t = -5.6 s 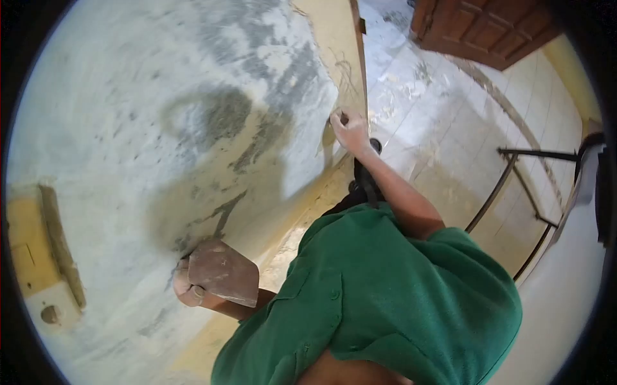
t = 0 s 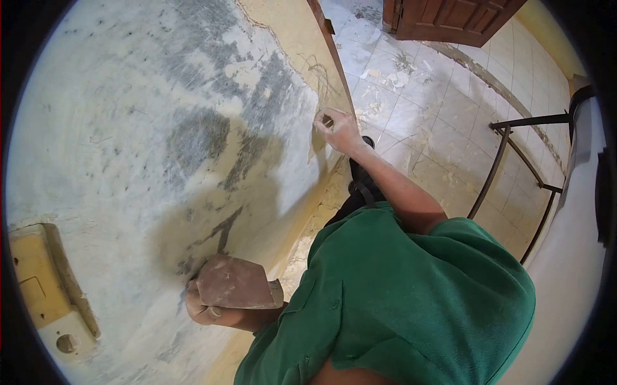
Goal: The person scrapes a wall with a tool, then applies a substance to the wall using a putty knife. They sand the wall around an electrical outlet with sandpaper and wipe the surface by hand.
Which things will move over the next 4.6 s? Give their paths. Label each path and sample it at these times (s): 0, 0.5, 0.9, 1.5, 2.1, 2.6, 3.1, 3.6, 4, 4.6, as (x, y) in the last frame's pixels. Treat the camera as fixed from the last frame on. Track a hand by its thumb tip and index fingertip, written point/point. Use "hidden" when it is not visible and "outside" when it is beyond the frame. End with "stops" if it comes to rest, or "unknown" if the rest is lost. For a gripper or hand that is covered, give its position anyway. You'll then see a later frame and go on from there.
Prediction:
right hand: (316, 122)/(320, 121) (316, 119)/(320, 120) (317, 119)/(319, 120) (318, 117)/(321, 118) (317, 118)/(320, 124) (316, 116)/(315, 125) (317, 116)/(317, 124) (313, 153)/(318, 152) (312, 149)/(316, 148) (313, 148)/(316, 149)

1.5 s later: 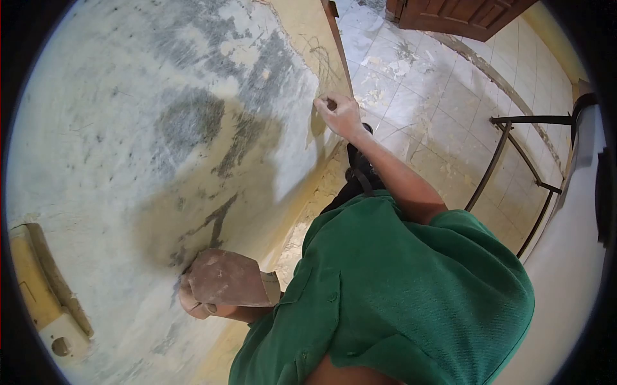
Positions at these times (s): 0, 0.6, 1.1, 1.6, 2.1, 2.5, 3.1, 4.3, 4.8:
left hand: (201, 294)/(206, 290) (206, 294)/(210, 289) (210, 293)/(213, 289) (214, 295)/(208, 286) (200, 295)/(205, 284) (212, 293)/(208, 291) (212, 304)/(203, 291) (218, 313)/(189, 287) (216, 301)/(192, 279)
right hand: (318, 102)/(320, 103) (316, 103)/(319, 109) (316, 100)/(315, 109) (317, 100)/(316, 109) (311, 139)/(317, 137) (310, 135)/(315, 133) (311, 133)/(315, 134) (310, 129)/(315, 130) (311, 125)/(316, 122)

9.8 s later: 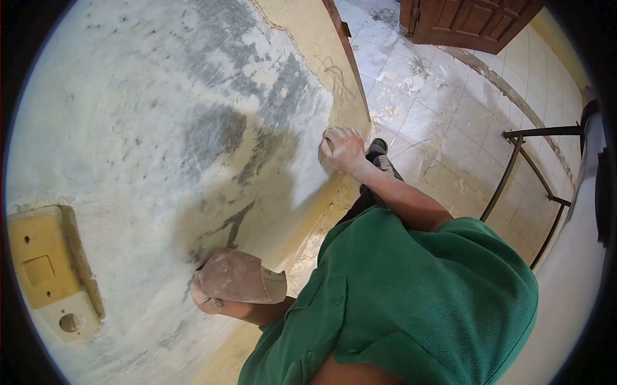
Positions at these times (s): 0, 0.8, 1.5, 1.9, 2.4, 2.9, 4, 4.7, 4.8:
left hand: (202, 289)/(207, 271) (211, 288)/(212, 277) (216, 292)/(209, 280) (215, 286)/(210, 277) (222, 296)/(209, 286) (230, 298)/(208, 280) (212, 295)/(214, 275) stops
right hand: (325, 142)/(328, 138) (335, 135)/(337, 137) (335, 126)/(338, 130) (330, 128)/(331, 133) (331, 121)/(334, 123) (340, 113)/(342, 112) (338, 123)/(341, 130) (335, 108)/(338, 111) (334, 108)/(338, 111)

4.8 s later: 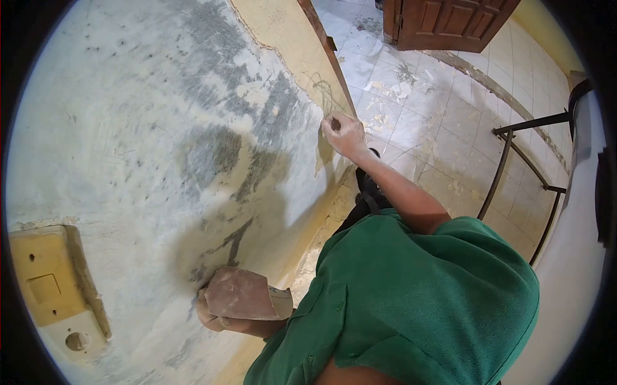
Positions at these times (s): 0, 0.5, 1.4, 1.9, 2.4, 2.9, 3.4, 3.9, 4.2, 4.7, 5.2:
reddish-brown sandpaper sheet: (244, 295) (243, 294) (244, 293) (244, 293) (302, 279) (362, 259) (410, 229) (427, 180) (445, 147) (439, 144) (445, 126)
left hand: (215, 308)/(221, 291) (216, 316)/(224, 302) (227, 323)/(238, 311) (205, 317)/(212, 302) unknown
right hand: (325, 122)/(329, 124) (335, 117)/(339, 119) (325, 121)/(329, 124) (342, 131)/(345, 136) (342, 135)/(341, 141) (346, 246)/(314, 230) (416, 205)/(410, 204) (457, 129)/(426, 163) (452, 135)/(428, 125) (446, 134)/(429, 112) (450, 117)/(426, 93)

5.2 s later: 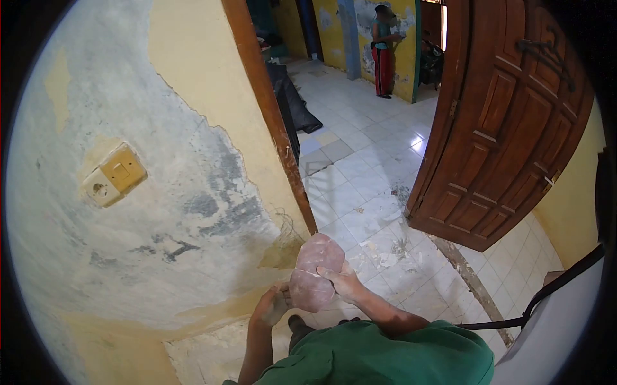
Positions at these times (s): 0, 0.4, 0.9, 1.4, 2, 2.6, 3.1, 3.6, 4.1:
reddish-brown sandpaper sheet: (315, 273) (319, 275) (324, 290) (316, 295) (261, 288) (261, 247) (290, 221) (300, 220) (320, 224)
left hand: (280, 283)/(295, 286) (300, 285)/(305, 289) (311, 291)/(312, 299) (308, 293)/(312, 296) (256, 290)/(260, 287) (168, 282)/(173, 277) (136, 241)/(119, 245) (136, 243)/(119, 247) (121, 225)/(100, 230)
right hand: (319, 269)/(318, 250) (321, 271)/(317, 256) (326, 289)/(319, 274) (318, 292)/(312, 284) (259, 287)/(256, 281) (268, 245)/(266, 243) (298, 215)/(296, 217) (309, 214)/(308, 212) (330, 216)/(331, 212)

